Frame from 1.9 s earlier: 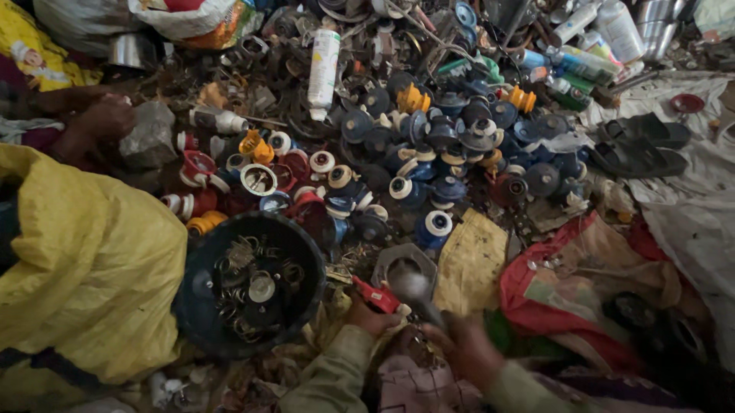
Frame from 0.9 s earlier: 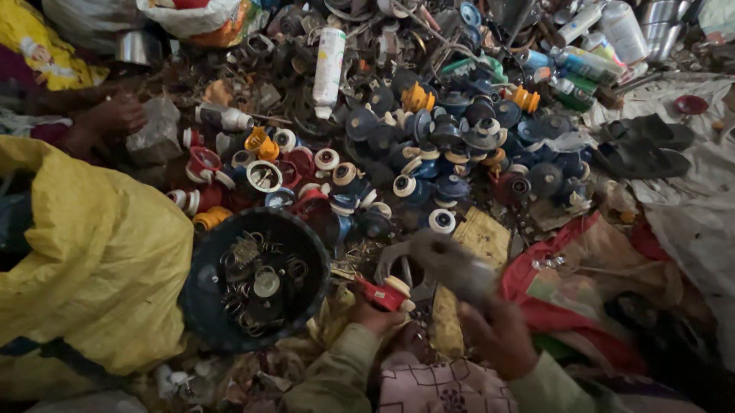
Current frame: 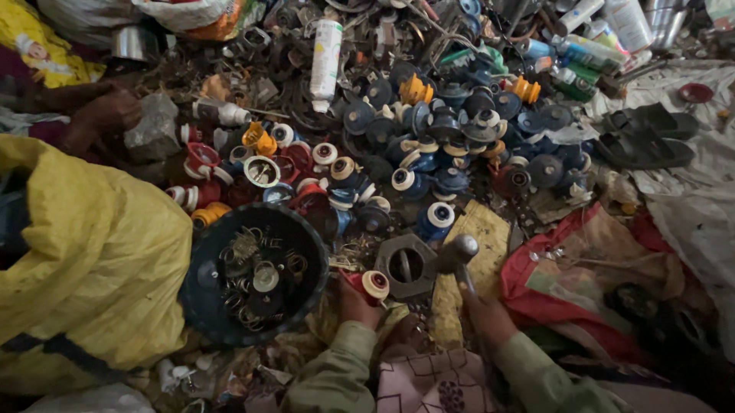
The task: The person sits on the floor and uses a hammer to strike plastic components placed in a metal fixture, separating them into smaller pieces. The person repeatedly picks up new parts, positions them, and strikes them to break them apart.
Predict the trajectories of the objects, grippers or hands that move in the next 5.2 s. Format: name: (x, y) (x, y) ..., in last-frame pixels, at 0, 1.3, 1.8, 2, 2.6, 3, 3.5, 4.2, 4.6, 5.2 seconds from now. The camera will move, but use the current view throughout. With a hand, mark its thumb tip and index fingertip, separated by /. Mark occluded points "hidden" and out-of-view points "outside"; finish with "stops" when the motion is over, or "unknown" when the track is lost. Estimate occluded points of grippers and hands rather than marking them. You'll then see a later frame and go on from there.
metal hammer: (463, 270) (478, 304) (479, 302) (476, 298) (419, 293) (440, 280) (423, 285) (438, 281) (482, 296) (467, 295)
red and cream plastic cap: (367, 286) (382, 299) (390, 284) (389, 284) (384, 289) (389, 283) (375, 284) (370, 284) (381, 286) (383, 289)
left hand: (384, 298)/(353, 267) (373, 272)/(388, 273) (407, 305)/(372, 276) (406, 305)/(377, 282) (403, 307)/(373, 275) (405, 307)/(381, 278) (400, 306)/(374, 274) (382, 299)/(357, 277) (391, 304)/(375, 288) (388, 311)/(367, 267)
right hand: (465, 290)/(464, 315) (464, 292)/(478, 305) (466, 291)/(481, 303) (463, 294)/(470, 306) (425, 317)/(441, 313) (447, 314)/(455, 315) (428, 312)/(446, 321) (441, 306)/(456, 323) (461, 318)/(477, 333) (454, 322)/(467, 332)

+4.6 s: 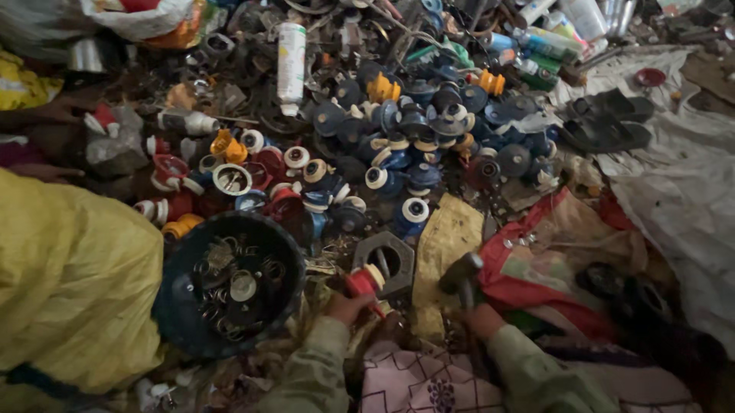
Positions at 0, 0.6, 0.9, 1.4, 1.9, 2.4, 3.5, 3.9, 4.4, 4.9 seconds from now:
metal hammer: (464, 285) (449, 285) (449, 285) (450, 285) (452, 287) (451, 287) (443, 283) stops
red and cream plastic cap: (364, 282) (365, 285) (368, 291) (362, 297) (369, 289) (367, 264) stops
red-handled pliers: hidden hidden hidden hidden hidden hidden (314, 375) (356, 333) (365, 295) (360, 297)
left hand: (375, 299)/(359, 284) (372, 306)/(349, 264) (367, 294)/(363, 281) (329, 282)/(366, 287) (367, 301)/(359, 299) (353, 298)/(338, 294) (325, 353)/(329, 343) (330, 327)/(349, 302) (344, 289)/(364, 277) (369, 298)/(364, 289)
right hand: (445, 307)/(462, 321) (438, 312)/(452, 321) (439, 313)/(452, 313) (439, 315)/(454, 325) (442, 318)/(458, 320) (442, 319)/(456, 320) (430, 314)/(444, 315) (426, 315)/(445, 308) stops

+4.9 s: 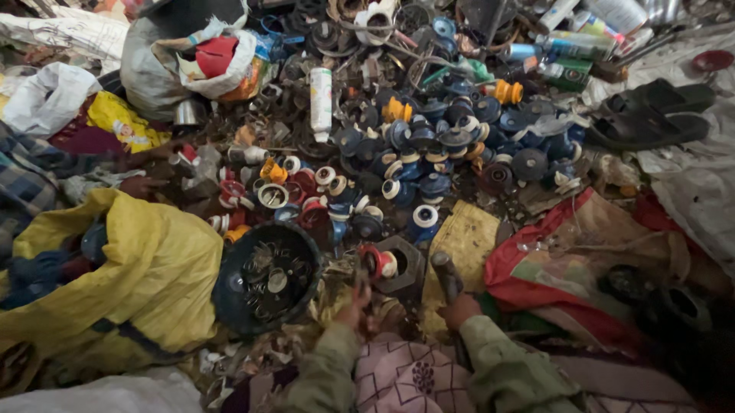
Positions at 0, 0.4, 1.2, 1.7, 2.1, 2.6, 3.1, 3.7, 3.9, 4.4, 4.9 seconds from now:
metal hammer: (448, 281) (447, 283) (448, 282) (449, 282) (448, 283) (446, 283) (447, 288) (442, 286) (425, 267) (386, 277) (435, 235)
red and cream plastic cap: (378, 263) (371, 255) (384, 273) (383, 272) (381, 272) (365, 273) (363, 270) (362, 266) (365, 268) (360, 268) (365, 261)
red-handled pliers: (362, 288) (359, 294) (377, 313) (374, 309) (368, 309) (356, 304) (359, 306) (358, 301) (359, 302) (352, 302) (353, 294)
left hand: (368, 289)/(368, 282) (361, 311)/(346, 309) (381, 325)/(371, 301) (377, 328)/(369, 297) (374, 315)/(361, 316) (343, 304)/(367, 316) (349, 304)/(360, 313) (351, 295)/(372, 313) (354, 301)/(366, 310) (354, 301)/(365, 318) (355, 299)/(369, 313)
right hand: (434, 312)/(455, 305) (435, 312)/(455, 305) (436, 312)/(456, 310) (438, 314)/(460, 313) (438, 316)/(460, 312) (435, 314)/(461, 307) (434, 312)/(456, 306) (436, 313)/(453, 312) (421, 301)/(433, 306) (388, 304)/(400, 305) (381, 276)/(401, 273)

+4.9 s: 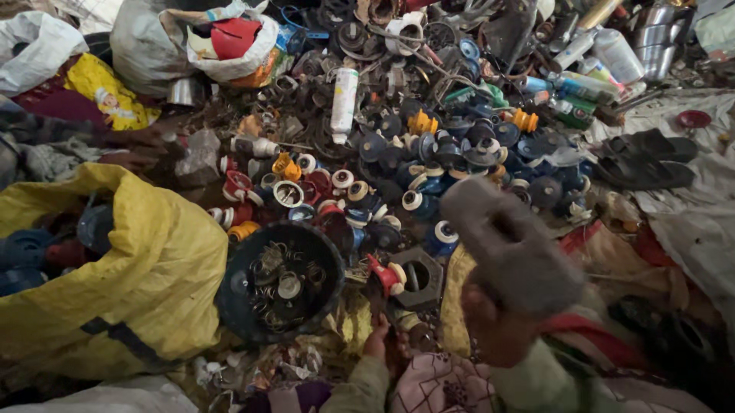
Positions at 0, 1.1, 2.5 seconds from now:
metal hammer: (508, 255) (509, 268) (430, 287)
red and cream plastic cap: (388, 276) (394, 277) (391, 262)
red-handled pliers: (380, 309) (384, 308) (389, 297)
right hand: (452, 291)/(464, 290) (501, 324)/(489, 338) (438, 312)/(449, 322)

